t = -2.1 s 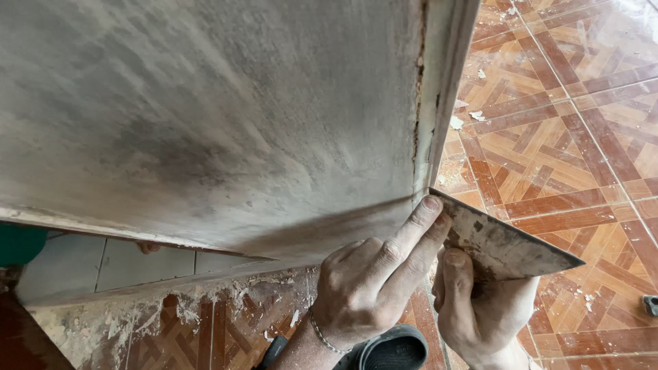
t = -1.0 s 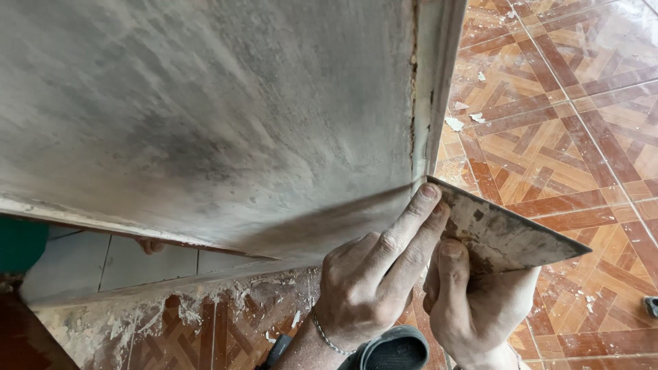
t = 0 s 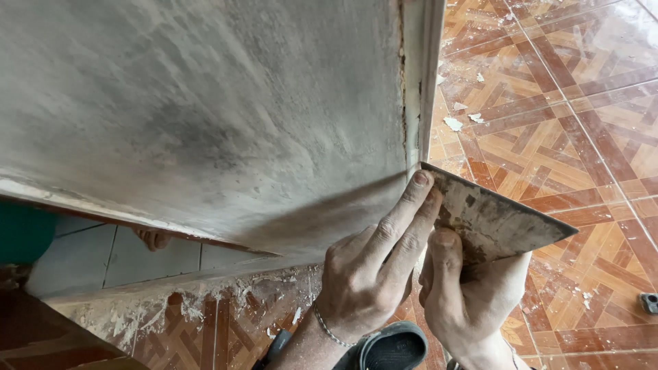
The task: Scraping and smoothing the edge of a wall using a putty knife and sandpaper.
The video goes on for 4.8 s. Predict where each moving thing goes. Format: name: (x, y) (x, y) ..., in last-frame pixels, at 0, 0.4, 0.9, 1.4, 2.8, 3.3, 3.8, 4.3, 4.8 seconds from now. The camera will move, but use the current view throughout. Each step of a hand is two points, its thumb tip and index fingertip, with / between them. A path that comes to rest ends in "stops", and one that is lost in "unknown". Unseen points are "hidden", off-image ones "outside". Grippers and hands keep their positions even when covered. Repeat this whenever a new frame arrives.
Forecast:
metal putty knife with wooden handle: (479, 238) (475, 238) (469, 241) (470, 242) (459, 230) (454, 234) (455, 240) stops
left hand: (419, 231)/(430, 202) (415, 231)/(428, 203) (416, 237)/(425, 202) (420, 235)/(421, 201) (412, 215)/(410, 189) (412, 223)/(410, 192) (409, 226)/(412, 198) (406, 232)/(406, 199) (402, 227)/(404, 192)
right hand: (451, 234)/(494, 200) (448, 234)/(488, 205) (443, 240)/(482, 210) (438, 240)/(479, 212) (427, 230)/(500, 189) (422, 236)/(483, 201) (426, 241)/(484, 210) (423, 243)/(476, 208) (422, 240)/(486, 204)

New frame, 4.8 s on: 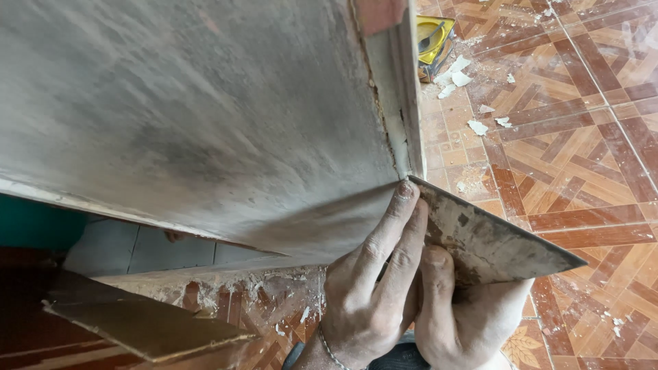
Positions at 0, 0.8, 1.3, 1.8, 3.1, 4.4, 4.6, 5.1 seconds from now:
metal putty knife with wooden handle: (474, 257) (477, 251) (471, 261) (468, 260) (468, 275) (540, 288) (542, 303) hidden
rolled brown sandpaper: hidden hidden hidden hidden hidden (368, 264) (388, 288) (449, 361)
left hand: (418, 242)/(420, 207) (422, 238)/(414, 207) (415, 249)/(418, 222) (419, 250)/(417, 222) (418, 255)/(419, 227) (404, 250)/(411, 242) (392, 248)/(400, 237) (445, 319)/(472, 293)
right hand: (441, 255)/(514, 221) (444, 251)/(509, 216) (442, 260)/(484, 225) (440, 261)/(482, 224) (441, 272)/(501, 233) (539, 298)/(550, 297) (541, 311)/(564, 301) (455, 319)/(426, 280)

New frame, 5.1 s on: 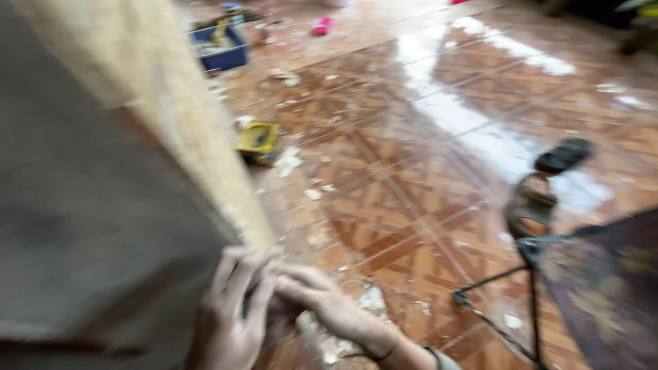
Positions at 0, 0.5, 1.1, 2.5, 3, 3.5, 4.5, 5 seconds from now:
rolled brown sandpaper: (280, 306) (273, 273) (217, 205) (374, 205) (392, 170) (380, 200) (261, 230) (285, 207)
left hand: (268, 274)/(275, 249) (282, 277)/(269, 249) (184, 235)/(166, 218) (261, 236)/(262, 226) (366, 221)/(366, 209) (371, 202)/(369, 203) (166, 276)/(151, 278) (177, 276)/(163, 276)
right hand: (282, 283)/(269, 272) (284, 291)/(282, 272) (215, 207)/(229, 218) (369, 213)/(368, 207) (390, 156)/(387, 161) (380, 198)/(376, 203) (254, 229)/(261, 235) (276, 210)/(276, 223)

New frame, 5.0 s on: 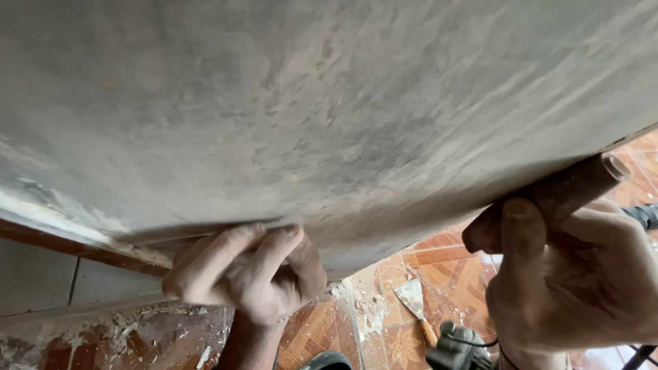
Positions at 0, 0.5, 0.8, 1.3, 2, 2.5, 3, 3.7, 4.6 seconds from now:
rolled brown sandpaper: (545, 202) (477, 234) (537, 204) (458, 239) (458, 234) (447, 231) (475, 263) (618, 269) outside
left hand: (298, 236)/(287, 232) (303, 260)/(301, 258) (305, 275)/(305, 276) (322, 274)/(333, 270) (330, 267)/(344, 265) (341, 280)/(355, 274) (360, 350)/(364, 348) outside unknown
right hand: (518, 198)/(497, 216) (477, 225)/(478, 238) (519, 196)/(514, 213) (466, 221)/(462, 242) (472, 220)/(468, 235) (444, 223)/(447, 245) (466, 266)/(465, 274) (623, 269)/(616, 271) outside

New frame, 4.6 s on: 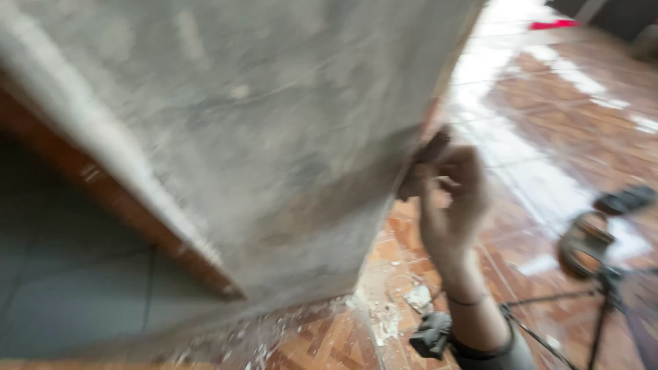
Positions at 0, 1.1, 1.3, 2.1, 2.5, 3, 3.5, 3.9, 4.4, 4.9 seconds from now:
rolled brown sandpaper: (424, 163) (362, 229) (391, 206) (364, 245) (358, 255) (362, 290) (373, 311) (390, 302) (382, 329) (369, 334)
right hand: (419, 169)/(429, 164) (361, 227)/(361, 229) (386, 211)/(385, 215) (364, 237)/(367, 246) (357, 244)/(359, 252) (358, 288)/(360, 291) (377, 324)/(368, 313) (382, 299)/(382, 297) (388, 330)/(378, 311) (369, 350)/(363, 320)

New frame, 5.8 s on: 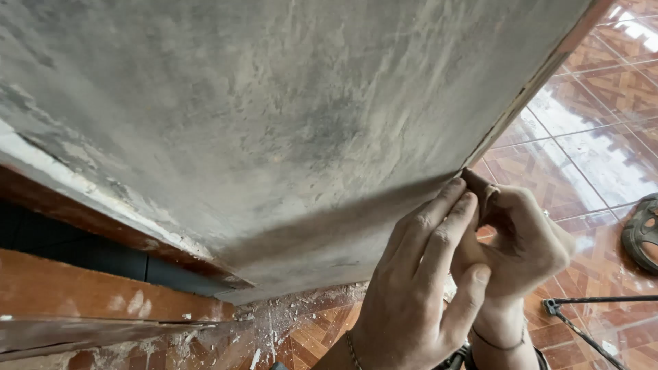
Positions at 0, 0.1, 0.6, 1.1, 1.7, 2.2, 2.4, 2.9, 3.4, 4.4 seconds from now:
rolled brown sandpaper: (479, 188) (481, 187) (469, 192) (480, 190) (474, 200) (469, 199) (478, 191) (462, 196) (473, 186) (473, 185)
left hand: (487, 265)/(459, 204) (489, 263)/(466, 200) (475, 258)/(459, 199) (476, 255)/(467, 207) (474, 265)/(462, 212) (474, 266)/(466, 212) (479, 265)/(470, 207) (464, 264)/(458, 207) (480, 280)/(465, 216) (464, 279)/(465, 216)
right hand: (474, 184)/(482, 196) (480, 187)/(483, 189) (469, 195)/(472, 185) (478, 172)/(481, 169) (474, 190)/(476, 184) (469, 197)/(470, 186) (474, 179)/(482, 174) (460, 191)/(463, 184) (472, 179)/(464, 191) (472, 182)/(453, 194)

